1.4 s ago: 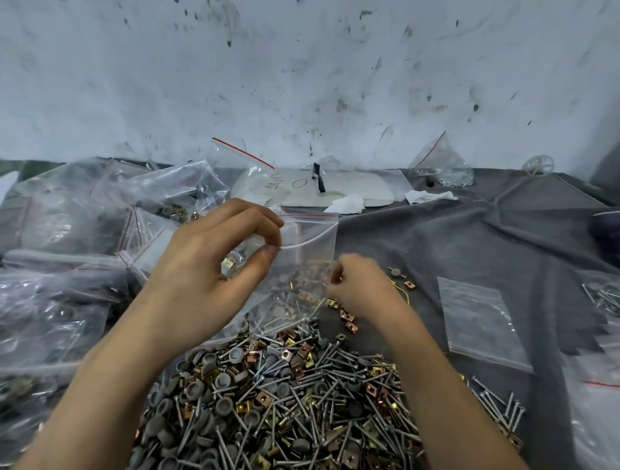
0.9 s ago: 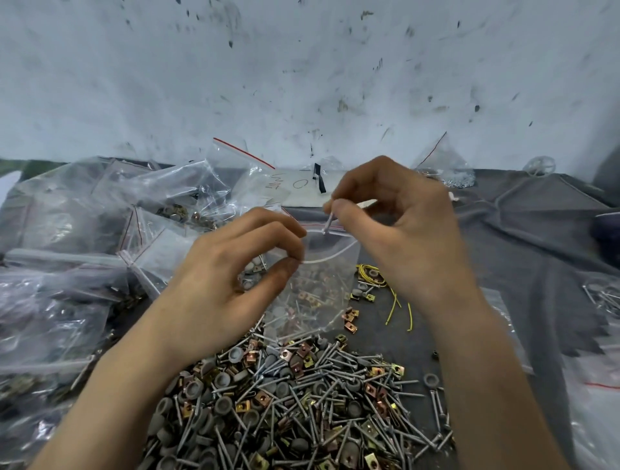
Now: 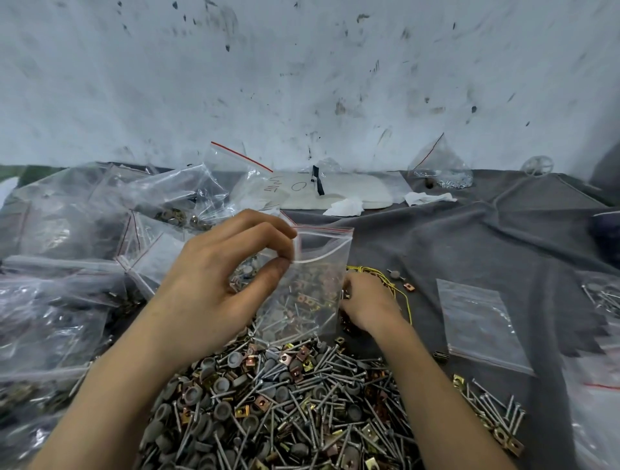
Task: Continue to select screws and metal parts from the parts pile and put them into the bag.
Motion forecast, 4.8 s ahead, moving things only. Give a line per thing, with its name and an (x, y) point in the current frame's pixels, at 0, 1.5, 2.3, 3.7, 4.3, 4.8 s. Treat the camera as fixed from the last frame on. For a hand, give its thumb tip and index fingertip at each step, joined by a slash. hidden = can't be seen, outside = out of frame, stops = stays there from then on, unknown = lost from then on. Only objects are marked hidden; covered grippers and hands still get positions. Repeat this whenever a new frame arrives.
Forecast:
right hand: (343, 297)/(339, 286) (345, 310)/(342, 307) (334, 207)/(327, 207) (330, 224)/(347, 217) (340, 323)/(342, 314) (348, 264)/(345, 264)

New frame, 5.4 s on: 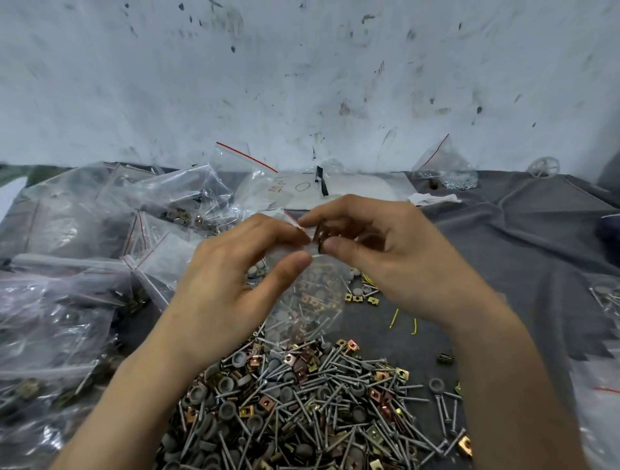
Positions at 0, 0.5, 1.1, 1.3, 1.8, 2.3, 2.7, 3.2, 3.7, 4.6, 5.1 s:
clear zip bag with screws and parts: (305, 291) (301, 295) (292, 293) (302, 298) (305, 295) (307, 306) (314, 303) (311, 299) (308, 293) (308, 301) (308, 298)
interlocked brass and copper clips: (321, 238) (301, 241) (292, 237) (294, 242) (296, 239) (319, 261) hidden hidden hidden hidden hidden
left hand: (308, 249)/(310, 241) (304, 249)/(313, 225) (300, 247)/(297, 224) (299, 239)/(307, 235) (298, 239)/(297, 236) (316, 281)/(310, 270) (317, 270)/(311, 269) (312, 262)/(308, 264) (299, 251)/(297, 251) (307, 258)/(302, 261) (302, 255)/(301, 259)
right hand: (314, 245)/(298, 227) (297, 245)/(298, 230) (323, 232)/(305, 230) (294, 245)/(292, 233) (294, 245)/(298, 236) (321, 263)/(327, 259) (342, 238)/(316, 241) (328, 228)/(324, 226) (333, 316)/(334, 311) (338, 266)/(332, 260) (347, 224)/(346, 224)

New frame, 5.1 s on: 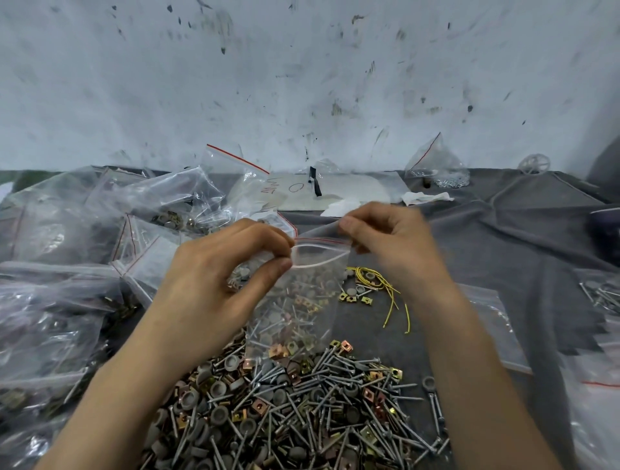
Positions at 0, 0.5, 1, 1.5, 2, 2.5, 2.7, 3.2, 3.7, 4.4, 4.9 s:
clear zip bag with screws and parts: (297, 300) (294, 298) (289, 295) (287, 294) (283, 293) (263, 286) (261, 286) (262, 288) (262, 291) (267, 293) (272, 293)
left hand: (290, 257)/(289, 261) (287, 257)/(287, 259) (279, 253)/(282, 254) (281, 254)/(281, 256) (276, 247)/(276, 249) (246, 241)/(251, 247) (249, 241)/(250, 245) (248, 244)/(252, 245) (254, 243)/(254, 247) (255, 252)/(262, 252) (261, 251)/(268, 248)
right hand: (338, 224)/(336, 224) (332, 302)/(326, 302) (334, 310)/(319, 310) (334, 252)/(333, 244) (327, 214)/(318, 213) (309, 326)/(304, 323) (314, 303)/(301, 305) (315, 315)/(305, 312) (317, 309)/(318, 315) (322, 255)/(319, 250) (318, 208)/(309, 205)

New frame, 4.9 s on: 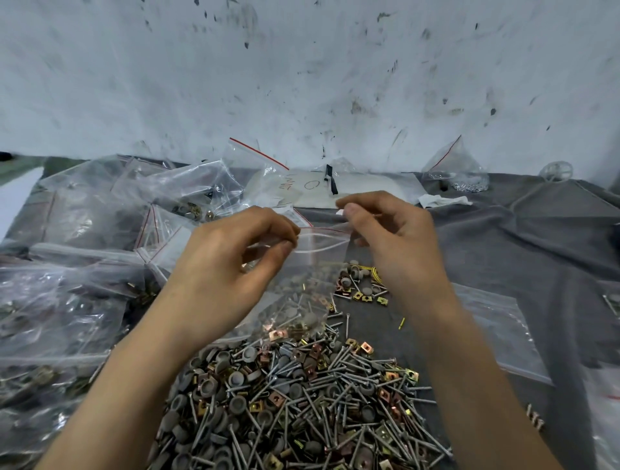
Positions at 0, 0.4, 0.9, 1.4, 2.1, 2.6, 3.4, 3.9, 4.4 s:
clear zip bag with screws and parts: (297, 287) (279, 278) (277, 287) (277, 288) (296, 284) (287, 279) (288, 281) stops
left hand: (288, 245)/(295, 242) (267, 229)/(272, 229) (269, 237)/(276, 239) (288, 243)/(278, 241) (288, 244)/(290, 244) (275, 236)/(279, 236) (280, 238)/(282, 242) stops
right hand: (345, 205)/(337, 201) (293, 311)/(288, 308) (293, 314)/(286, 311) (284, 309)/(280, 309) (325, 212)/(314, 203) (313, 304)/(291, 283) (330, 245)/(336, 241) (347, 235)/(334, 232) (333, 287)/(325, 274)

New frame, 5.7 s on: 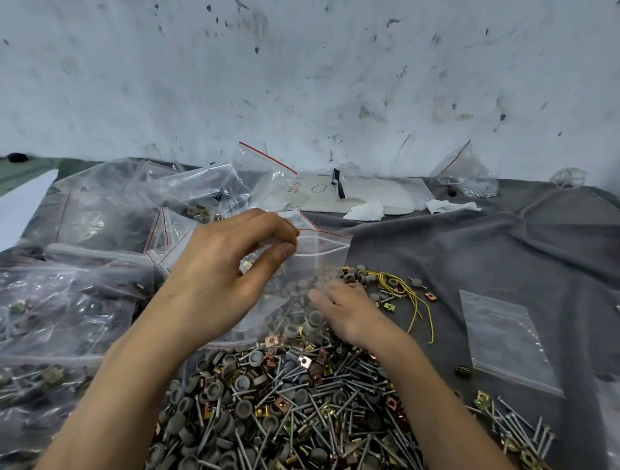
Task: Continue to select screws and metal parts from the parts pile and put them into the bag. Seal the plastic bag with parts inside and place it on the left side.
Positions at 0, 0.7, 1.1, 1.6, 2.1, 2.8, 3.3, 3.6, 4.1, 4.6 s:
clear zip bag with screws and parts: (298, 290) (295, 292) (297, 293) (294, 288) (297, 291) (309, 310) (318, 318) (321, 316) (315, 321) (309, 326)
left hand: (290, 244)/(293, 247) (288, 241)/(292, 245) (288, 240)/(292, 245) (283, 239)/(289, 241) (291, 243)/(293, 246) (296, 260)/(311, 231) (322, 268)/(322, 244) (309, 270)/(304, 274) (312, 271)/(302, 281) (320, 277)/(296, 293)
right hand: (310, 288)/(314, 309) (372, 200)/(332, 227) (380, 188)/(340, 225) (320, 289)/(320, 285) (397, 178)/(342, 216) (328, 267)/(322, 247) (320, 278)/(322, 276) (313, 277)/(311, 275) (314, 281)/(319, 280) (317, 285)/(331, 289)

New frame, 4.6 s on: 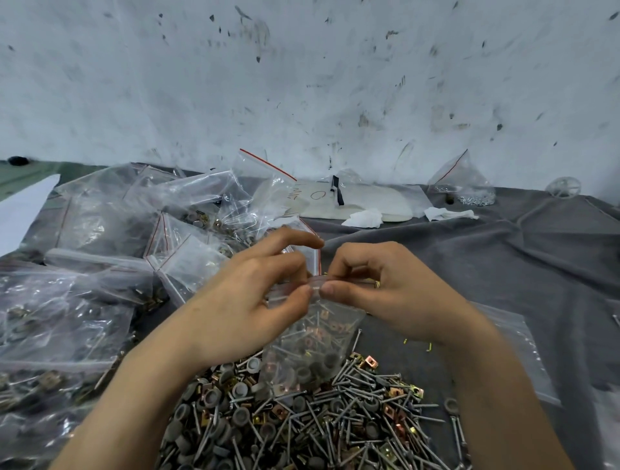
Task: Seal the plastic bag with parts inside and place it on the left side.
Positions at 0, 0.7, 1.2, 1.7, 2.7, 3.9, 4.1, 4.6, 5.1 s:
clear zip bag with screws and parts: (308, 333) (297, 335) (307, 330) (317, 345) (304, 324) (247, 280) (212, 267) (204, 288) (204, 288)
empty clear zip bag: (515, 349) (515, 349) (515, 349) (515, 349) (515, 349) (515, 349) (503, 352) (454, 255) hidden
left hand: (319, 285)/(295, 300) (315, 281)/(281, 307) (316, 280)/(280, 303) (324, 286)/(319, 294) (315, 273)/(287, 293) (230, 199)/(242, 181) (154, 182)/(142, 153) (339, 273)/(317, 195) (345, 291)/(349, 257)
right hand: (316, 292)/(330, 297) (314, 301)/(347, 311) (320, 286)/(344, 301) (311, 294)/(347, 306) (333, 277)/(338, 292) (430, 300)/(437, 295) (429, 321)/(439, 317) (421, 222)/(402, 228) (389, 211)/(355, 214)

